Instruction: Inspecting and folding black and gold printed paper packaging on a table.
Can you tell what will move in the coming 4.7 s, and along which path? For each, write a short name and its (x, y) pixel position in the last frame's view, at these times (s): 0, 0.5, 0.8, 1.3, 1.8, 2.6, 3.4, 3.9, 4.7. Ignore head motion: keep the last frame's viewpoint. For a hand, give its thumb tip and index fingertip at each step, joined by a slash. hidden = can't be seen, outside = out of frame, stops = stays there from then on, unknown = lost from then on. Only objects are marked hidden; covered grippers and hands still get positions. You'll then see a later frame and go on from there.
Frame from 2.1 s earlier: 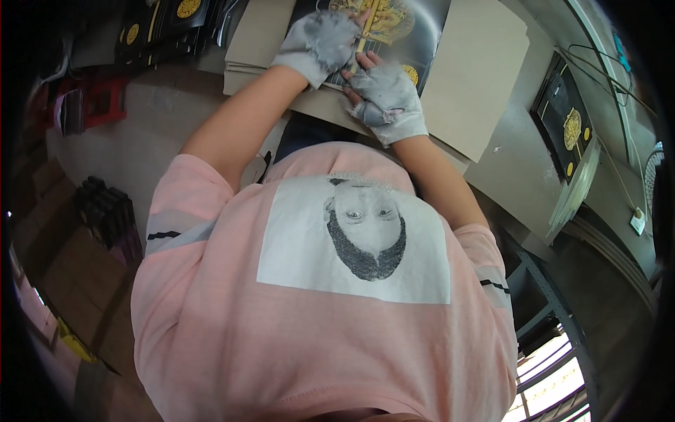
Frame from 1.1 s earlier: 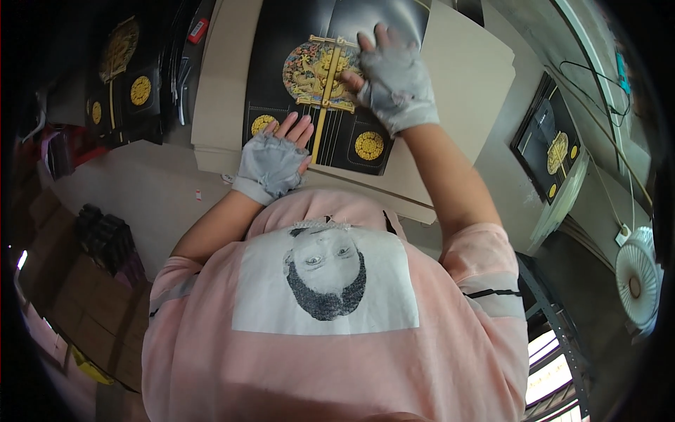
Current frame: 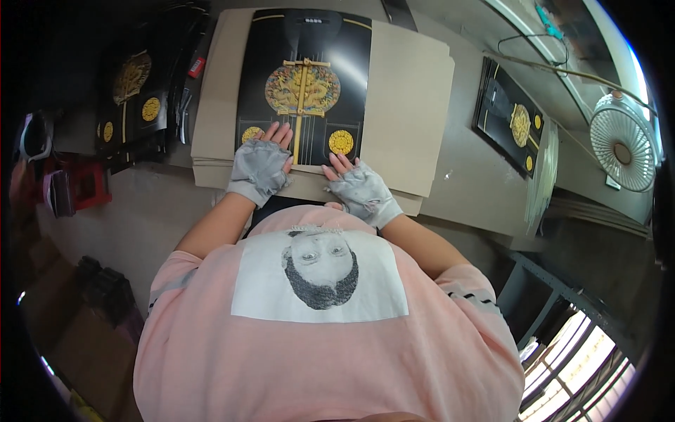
black and gold printed packaging sheet: (303, 84) (303, 83) (301, 87) (306, 86) (304, 89) (306, 83) (140, 30) (139, 74) (139, 80)
left hand: (287, 160)/(288, 131) (289, 165)/(289, 136) (290, 173)/(290, 145) (293, 173)/(293, 145) (292, 174)/(292, 145) (301, 162)/(299, 134) (142, 115)/(140, 85) (151, 130)/(151, 106) (219, 107)/(195, 88)
right hand: (326, 206)/(326, 165) (336, 84)/(352, 61) (342, 29)/(364, 13) (375, 24)/(387, 22) (368, 29)/(373, 34) (368, 102)/(372, 106) (283, 75)/(285, 60) (399, 123)/(422, 112) (399, 121)/(423, 112)

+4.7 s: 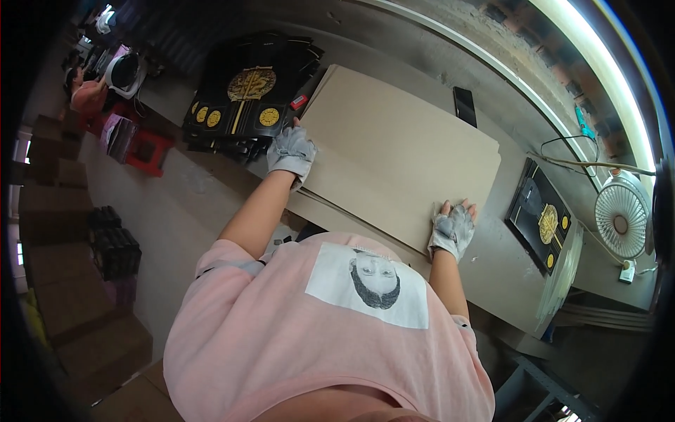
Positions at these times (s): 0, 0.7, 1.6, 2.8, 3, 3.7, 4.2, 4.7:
black and gold printed packaging sheet: (392, 155) (402, 164) (402, 172) (394, 196) (394, 196) (392, 190) (397, 179) (400, 167)
left hand: (308, 143)/(294, 119) (374, 163)/(377, 128) (382, 142)/(386, 116) (356, 218)/(370, 173) (356, 218)/(371, 173) (351, 214)/(366, 174) (318, 162)/(310, 134) (362, 133)/(356, 107)
right hand: (446, 205)/(467, 201) (440, 205)/(460, 199) (379, 177)/(383, 188) (384, 170)/(379, 178) (383, 169)/(378, 179) (371, 187)/(387, 165) (358, 190)/(368, 167) (357, 196)/(368, 173)

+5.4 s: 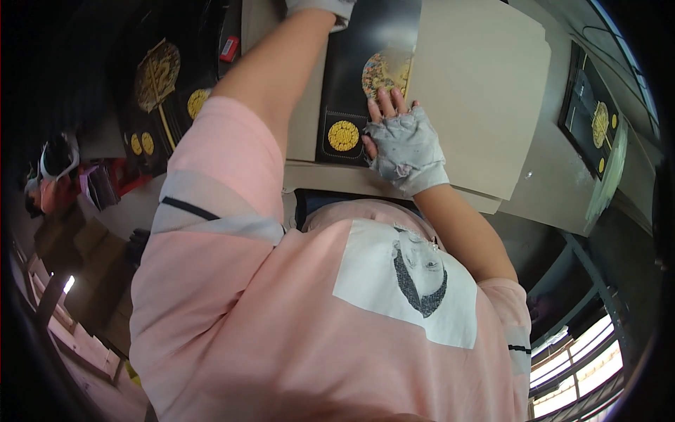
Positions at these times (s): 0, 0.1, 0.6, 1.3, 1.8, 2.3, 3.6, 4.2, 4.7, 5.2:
black and gold printed packaging sheet: (422, 82) (416, 76) (417, 75) (421, 77) (429, 77) (430, 81) (384, 82) (384, 73) stops
left hand: outside (348, 5)/outside (312, 137)/(286, 109) outside (328, 115)/(313, 78) (326, 82)/(304, 65) (331, 94)/(338, 65) (355, 86)/(350, 64) (379, 52)/(388, 55) (367, 46)/(364, 47)
right hand: (365, 139)/(367, 101) (364, 137)/(367, 99) (365, 134)/(367, 96) (361, 150)/(368, 112) (366, 139)/(376, 100) (492, 139)/(517, 134) (424, 137)/(457, 87) (390, 136)/(396, 92) (380, 156)/(388, 111) (370, 167)/(369, 129)

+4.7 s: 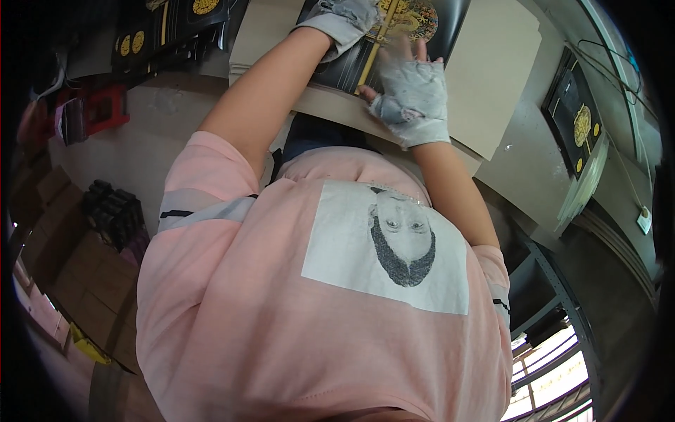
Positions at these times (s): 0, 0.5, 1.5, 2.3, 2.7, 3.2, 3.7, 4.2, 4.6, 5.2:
left hand: (389, 3)/(396, 9) (377, 3)/(373, 5) (355, 62)/(372, 35) (348, 70)/(359, 45) (346, 79)/(357, 53) (346, 72)/(358, 46) (347, 83)/(357, 55) (346, 71)/(357, 46) (346, 62)/(359, 38) (347, 71)/(360, 45)
right hand: (367, 88)/(385, 47) (354, 97)/(362, 61) (355, 94)/(361, 63) (399, 31)/(397, 1) outside (394, 33)/outside outside outside (357, 136)/(372, 86) (414, 16)/outside

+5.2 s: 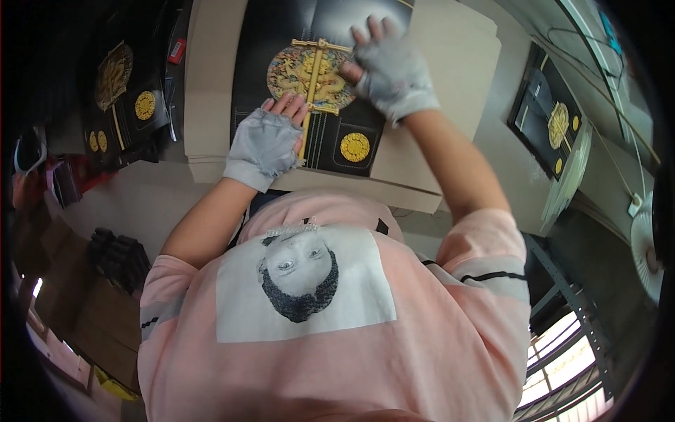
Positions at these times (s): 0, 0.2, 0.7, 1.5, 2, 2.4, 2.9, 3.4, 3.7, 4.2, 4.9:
black and gold printed packaging sheet: (315, 76) (317, 79) (316, 74) (321, 73) (297, 47) (127, 14) (114, 77) stops
black and gold printed packaging sheet: hidden hidden hidden hidden hidden (306, 83) (306, 83) (324, 72) (339, 84) (361, 91) (346, 98)
left hand: (295, 136)/(304, 105) (299, 141)/(304, 111) (298, 137)/(306, 107) (320, 166)/(319, 127) (279, 129)/(306, 105) (101, 108)/(110, 80) (172, 110)/(168, 88) (223, 87)/(187, 66) (215, 65)/(193, 36) (325, 84)/(310, 30) (325, 87)/(314, 39)
right hand: (349, 66)/(360, 31) outside (349, 51)/(355, 15) (399, 148)/(406, 128) (404, 96)/(422, 79) unknown

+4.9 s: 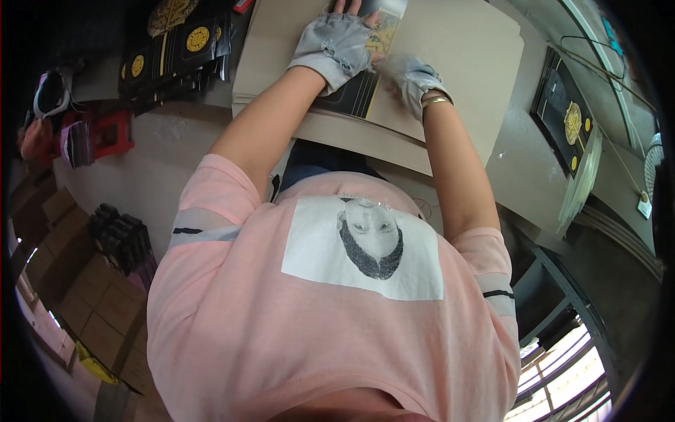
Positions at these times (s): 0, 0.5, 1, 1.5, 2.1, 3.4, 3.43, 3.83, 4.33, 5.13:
left hand: (382, 48)/(375, 9) (352, 76)/(352, 40) (350, 79)/(350, 40) (350, 82)/(350, 44) (319, 74)/(306, 39) (316, 62)/(295, 35) (313, 71)/(292, 43) (331, 53)/(302, 21) (292, 29)/(274, 16) (301, 25)/(291, 17)
right hand: (373, 62)/(383, 77) (369, 64)/(382, 76) (375, 60)/(378, 76) (373, 75)/(383, 66) (345, 91)/(359, 53) (345, 92)/(361, 56) (345, 92)/(362, 56) (345, 89)/(360, 54) (473, 109)/(489, 111) (487, 106)/(487, 116)

